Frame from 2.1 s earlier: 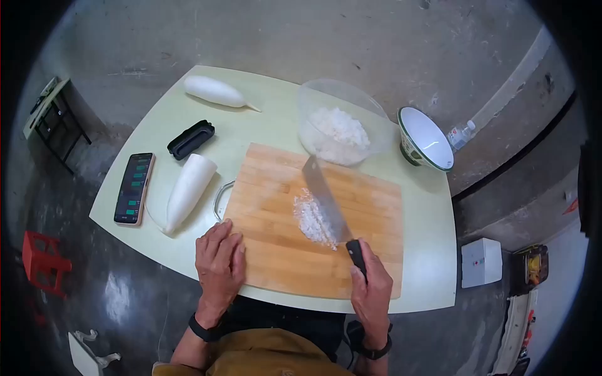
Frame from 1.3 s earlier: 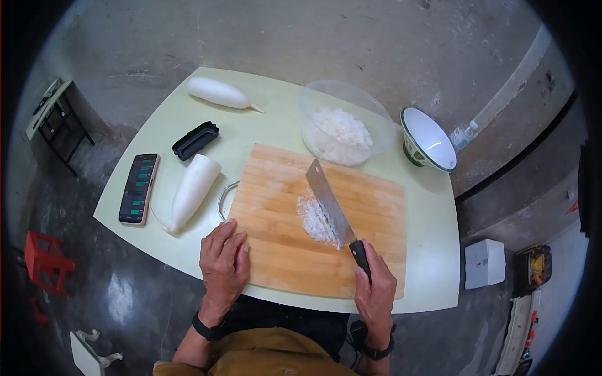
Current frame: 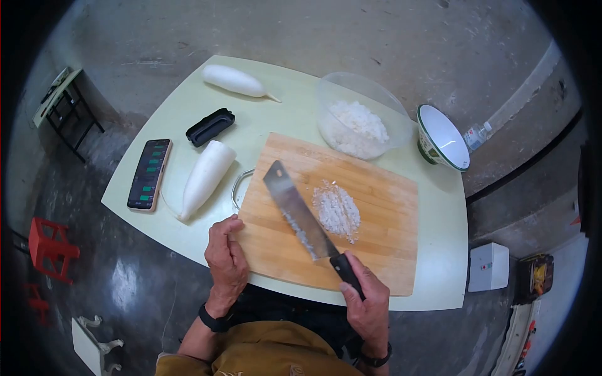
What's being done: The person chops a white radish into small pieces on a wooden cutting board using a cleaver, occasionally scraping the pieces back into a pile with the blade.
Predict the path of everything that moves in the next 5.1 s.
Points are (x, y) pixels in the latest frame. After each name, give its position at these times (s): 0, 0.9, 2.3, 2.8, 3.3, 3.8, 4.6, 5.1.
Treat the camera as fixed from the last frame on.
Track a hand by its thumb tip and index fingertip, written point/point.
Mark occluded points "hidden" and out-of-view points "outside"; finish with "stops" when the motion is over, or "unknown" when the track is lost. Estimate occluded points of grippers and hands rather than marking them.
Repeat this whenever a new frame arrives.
steel cleaver with black handle: (307, 226) (352, 203) (328, 216) (349, 206) (361, 204) stops
right hand: (340, 283)/(348, 252) (373, 264)/(384, 234) (358, 271)/(366, 241) (368, 267)/(381, 237) (375, 265)/(389, 237) stops

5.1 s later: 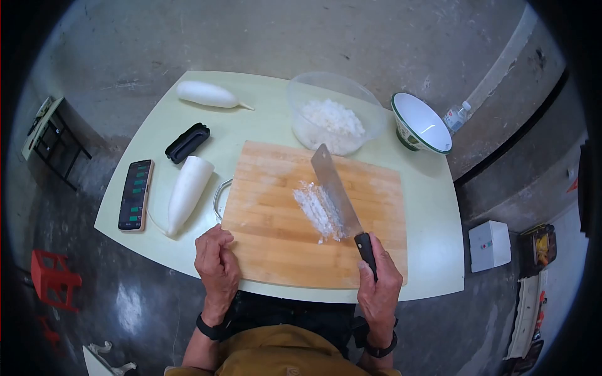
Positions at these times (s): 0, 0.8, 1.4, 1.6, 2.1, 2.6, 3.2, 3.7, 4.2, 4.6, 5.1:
steel cleaver with black handle: (340, 203) (342, 201) (344, 206) (347, 203) (341, 206) (345, 204) (336, 207) (325, 214) (320, 215) (326, 209) (280, 231)
right hand: (362, 262)/(370, 233) (362, 261)/(371, 233) (369, 264)/(378, 236) (369, 261)/(378, 234) (368, 262)/(376, 235) (369, 260)/(378, 233) (364, 262)/(370, 233) (357, 269)/(361, 238) (354, 269)/(359, 237) (358, 266)/(364, 235) (319, 281)/(322, 248)

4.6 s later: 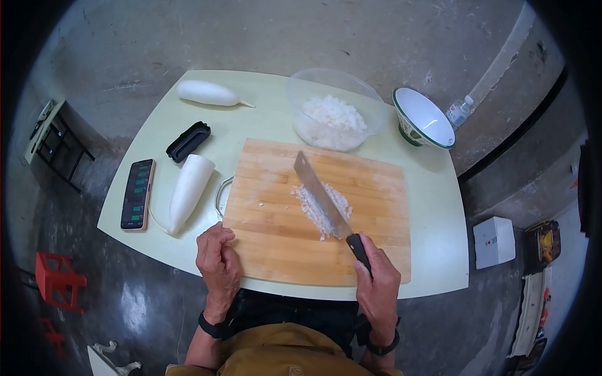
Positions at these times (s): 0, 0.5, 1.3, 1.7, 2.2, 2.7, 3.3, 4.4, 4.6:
steel cleaver with black handle: (327, 206) (280, 228) (338, 204) (338, 203) (337, 201) (328, 202) (335, 204) stops
right hand: (360, 263)/(366, 232) (320, 278)/(323, 245) (364, 260)/(373, 230) unknown

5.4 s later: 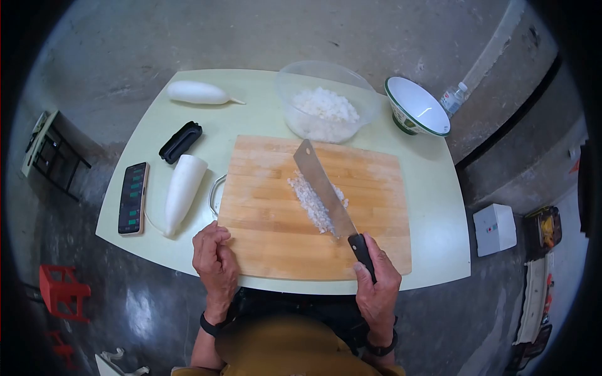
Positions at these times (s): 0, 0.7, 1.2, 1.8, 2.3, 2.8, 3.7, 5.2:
steel cleaver with black handle: (329, 201) (329, 199) (322, 204) (322, 201) (322, 202) (322, 204) (324, 198) (355, 197)
right hand: (358, 263)/(365, 233) (360, 258)/(366, 227) (354, 265)/(361, 234) (355, 263)/(361, 231) (356, 261)/(361, 230) (357, 260)/(362, 229) (357, 258)/(362, 228) (370, 253)/(381, 222)

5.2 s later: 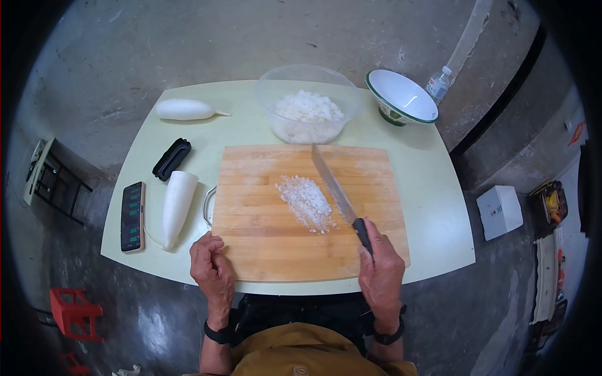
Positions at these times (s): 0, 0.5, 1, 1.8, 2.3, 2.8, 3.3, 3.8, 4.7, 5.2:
steel cleaver with black handle: (340, 196) (308, 205) (289, 209) (310, 196) (311, 197) (298, 203) (307, 199) (314, 196) (295, 204) (306, 198)
small pile of chopped white radish: (307, 202) (299, 203) (298, 208) stops
right hand: (362, 250)/(369, 218) (348, 259)/(342, 226) (329, 269)/(332, 234) (341, 259)/(345, 223) (343, 259)/(347, 226) (333, 268)/(334, 231) (340, 261)/(343, 227) (345, 258)/(350, 226) (331, 265)/(337, 235) (342, 259)/(346, 231)

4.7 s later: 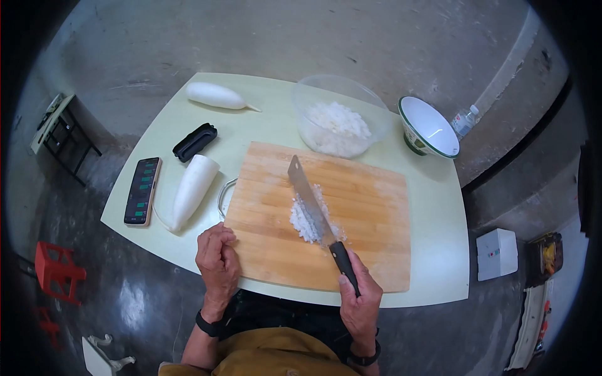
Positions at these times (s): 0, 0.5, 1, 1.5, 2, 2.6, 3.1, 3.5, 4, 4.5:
steel cleaver with black handle: (316, 211) (327, 208) (332, 208) (331, 209) (324, 210) (315, 211) (314, 212) (315, 210) (315, 212) (310, 212)
right hand: (339, 277)/(350, 249) (350, 273)/(359, 247) stops

